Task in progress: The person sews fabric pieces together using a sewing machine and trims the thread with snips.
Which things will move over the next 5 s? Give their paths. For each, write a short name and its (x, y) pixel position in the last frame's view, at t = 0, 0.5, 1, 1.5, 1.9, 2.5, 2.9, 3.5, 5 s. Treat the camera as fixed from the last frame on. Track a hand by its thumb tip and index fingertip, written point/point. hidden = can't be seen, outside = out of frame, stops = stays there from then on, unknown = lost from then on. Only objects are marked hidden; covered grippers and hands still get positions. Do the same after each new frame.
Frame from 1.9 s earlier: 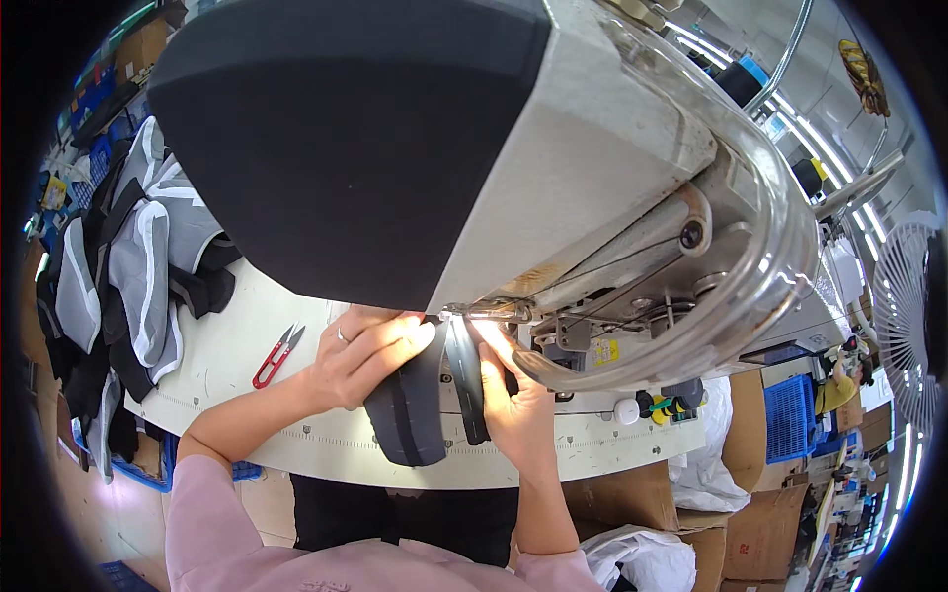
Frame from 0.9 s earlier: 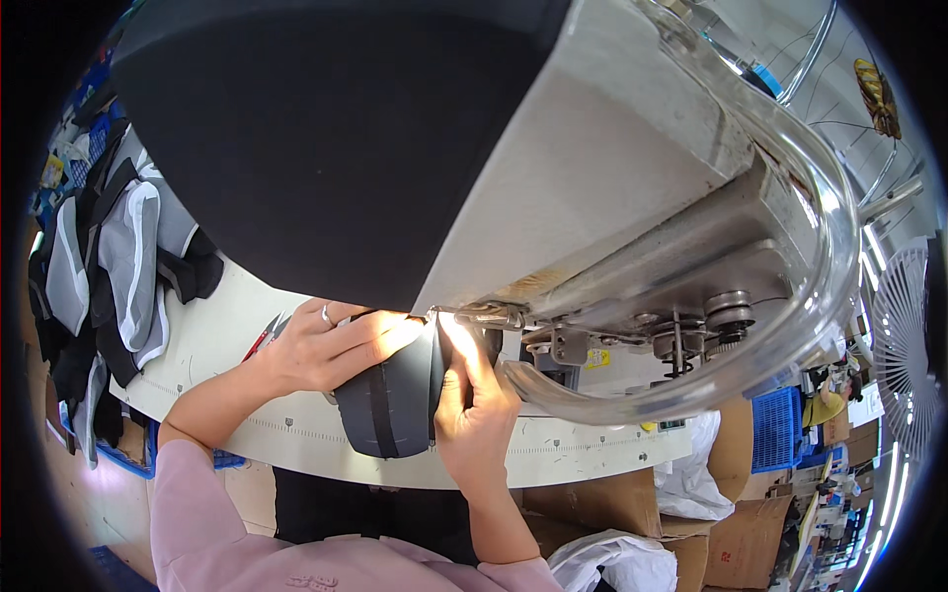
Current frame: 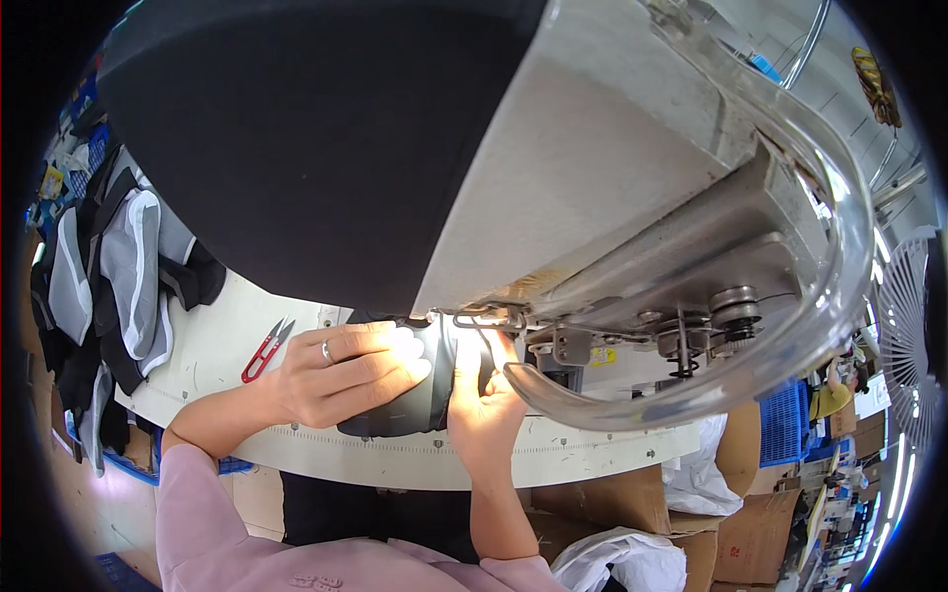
black and gray fabric shoe upper: (415, 397) (424, 379) (434, 366) (429, 357) (427, 352) (428, 331) (412, 318) (361, 290) (393, 416)
left hand: (388, 385)/(414, 366) (394, 365)/(414, 353) (372, 352)/(407, 345) (387, 364)/(406, 356) (388, 362)/(407, 357) (383, 331)/(400, 328) (392, 317)/(403, 306) (341, 284)/(351, 241) (391, 379)/(382, 351)
right hand: (463, 355)/(476, 327) (477, 341)/(476, 341) (472, 348)/(475, 358) (449, 375)/(458, 371) (445, 375)/(446, 376) (441, 347)/(443, 345) (443, 340)/(455, 336) (392, 373)/(408, 352) (466, 362)/(484, 342)

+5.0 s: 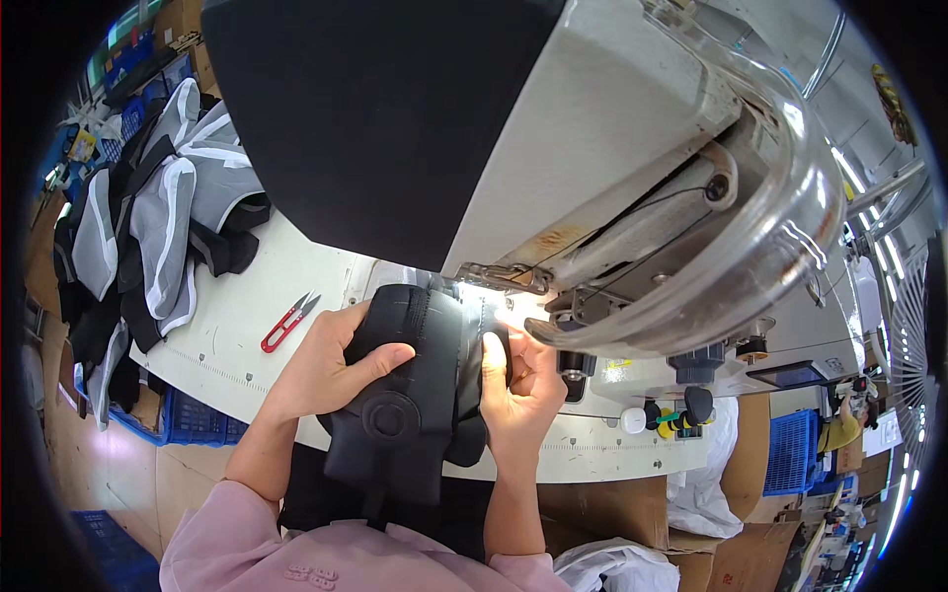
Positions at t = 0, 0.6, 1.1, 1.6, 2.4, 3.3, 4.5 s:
black and gray fabric shoe upper: (407, 392) (399, 384) (399, 382) (396, 383) (421, 365) (432, 360) (440, 366)
left hand: (410, 354)/(404, 328) (411, 335)/(406, 329) (412, 329)/(410, 321) (409, 323)/(410, 308) (400, 462)/(416, 432) (418, 435)/(434, 389) (396, 386)/(429, 366)
right hand: (485, 348)/(505, 329) (475, 350)/(479, 333) (478, 346)/(481, 330) (479, 358)/(479, 338) (490, 389)/(459, 352) (489, 364)/(471, 348) (497, 361)/(491, 353)

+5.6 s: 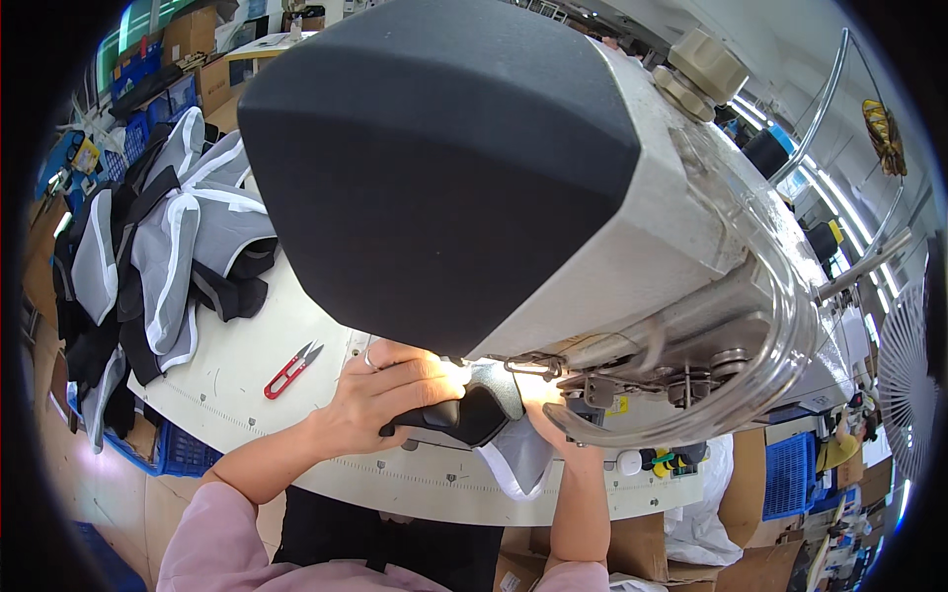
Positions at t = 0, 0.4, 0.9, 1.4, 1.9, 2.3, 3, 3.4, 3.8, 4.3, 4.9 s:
black and gray fabric shoe upper: (474, 407) (474, 410) (461, 409) (381, 448) (372, 315) (412, 369) (419, 375) (437, 385) (440, 377) (349, 322) (341, 441)
left hand: (406, 408)/(453, 390) (401, 405)/(449, 381) (415, 380)/(421, 359) (355, 388)/(350, 383) (371, 295)/(389, 280) (406, 406)/(433, 398) (405, 407)/(424, 400) (412, 388)/(415, 389) (416, 383)/(419, 386) (313, 261)/(326, 220) (343, 384)/(347, 330)
right hand: (529, 393)/(538, 376) (525, 384)/(528, 376) (498, 384)/(510, 384) (415, 453)/(405, 401) (520, 353)/(521, 346) (514, 335)/(517, 330) (506, 349)/(510, 345) (504, 347)/(509, 345) (509, 344)/(514, 343) (408, 408)/(421, 397) (389, 442)/(384, 423)

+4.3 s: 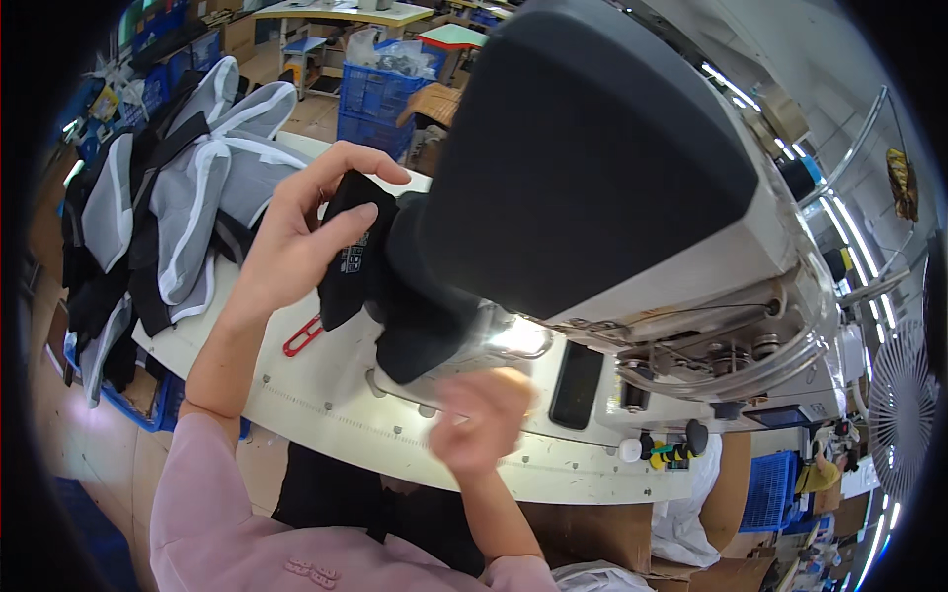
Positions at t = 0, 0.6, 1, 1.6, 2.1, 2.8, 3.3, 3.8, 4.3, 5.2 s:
black and gray fabric shoe upper: (400, 281) (379, 402) (444, 424) (453, 441) (439, 450) (441, 410) (428, 404) (423, 398) (427, 396) (454, 413)
left hand: (370, 215)/(388, 177) (393, 343)/(400, 289) (429, 366)/(430, 308) (460, 390)/(448, 343) (436, 396)/(436, 354) (461, 302)/(477, 286) (460, 276)/(471, 257) (460, 269)/(471, 251) (461, 262)/(470, 245) (296, 334)/(295, 317)
right hand: (442, 373)/(458, 363) (423, 405)/(420, 386) (486, 463)/(491, 455) (485, 437)/(458, 410) (481, 433)/(491, 422) (487, 361)/(489, 356) (478, 356)/(482, 353) (479, 357)/(484, 363) (486, 349)/(500, 354) (421, 444)/(418, 434)

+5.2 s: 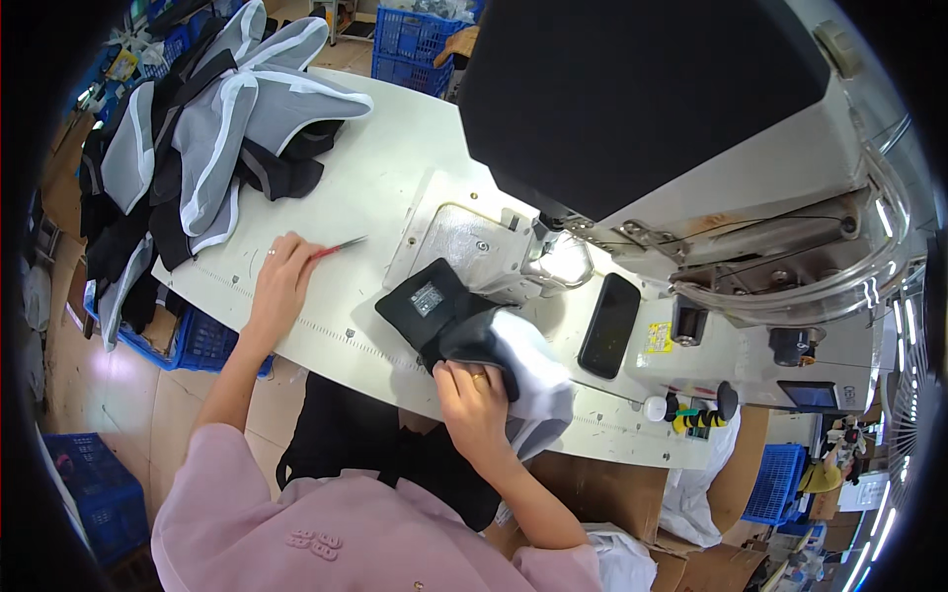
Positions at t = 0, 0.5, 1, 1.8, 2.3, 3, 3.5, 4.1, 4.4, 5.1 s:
black and gray fabric shoe upper: (481, 348) (474, 342) (498, 360) (546, 417) (531, 449) (577, 590) hidden hidden hidden hidden
red thread snips: (329, 250) (383, 353) (371, 348) (410, 357) (414, 319) (340, 258) stops
gray and black shoe upper with white trim: (210, 148) (210, 148) (210, 148) (210, 148) (210, 148) (210, 148) (212, 144) (320, 205) (411, 282) (395, 201)
left hand: (321, 260)/(320, 243) (376, 363)/(389, 335) (371, 358)/(381, 320) (415, 369)/(425, 332) (410, 326)/(420, 308) (325, 230)/(330, 194) (224, 156)/(203, 118) (315, 308)/(336, 267) (296, 348)/(299, 332) (413, 153)/(426, 101)
right hand: (444, 379)/(441, 368) (439, 380)/(440, 373) (456, 396)/(463, 386) (580, 446)/(574, 403) (581, 478)/(569, 438) (569, 559)/(572, 556) (555, 404)/(556, 397) (384, 352)/(412, 291) (470, 298)/(452, 273) (608, 268)/(579, 280)

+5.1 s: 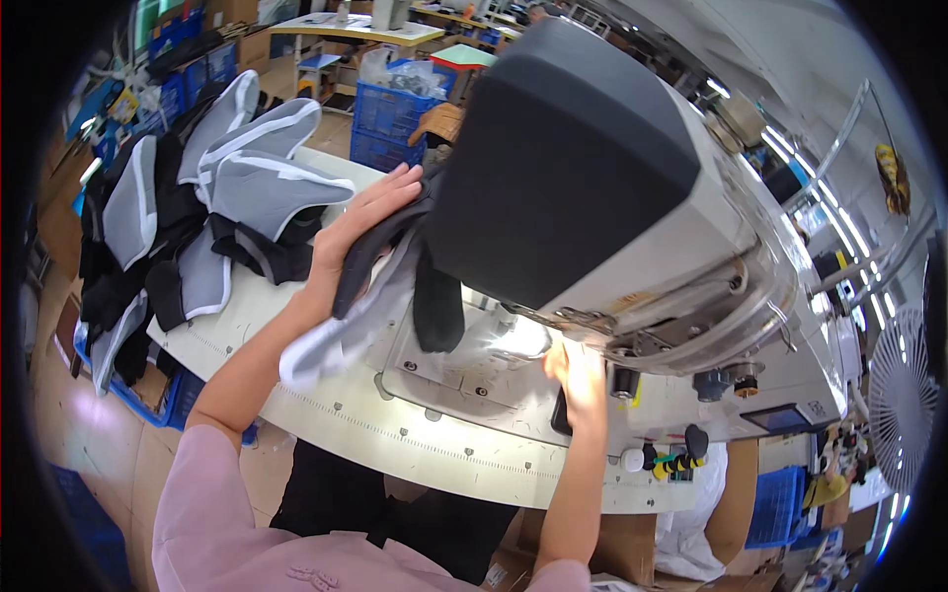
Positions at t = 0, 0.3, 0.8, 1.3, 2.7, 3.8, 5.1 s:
gray and black shoe upper with white trim: (378, 289) (429, 319) (485, 371) (482, 362) (491, 356) (500, 355) (498, 388)
left hand: (392, 245)/(403, 198) (417, 247)/(430, 222) (441, 366)/(460, 350) (457, 372)/(482, 355) (461, 373)/(486, 337) (457, 374)/(487, 337) (456, 377)/(487, 352)
right hand: (573, 336)/(547, 350) (557, 281)/(544, 288) (544, 370)/(541, 369) (530, 385)/(546, 383) (512, 384)/(515, 355) (504, 387)/(507, 366) (501, 379)/(526, 352)

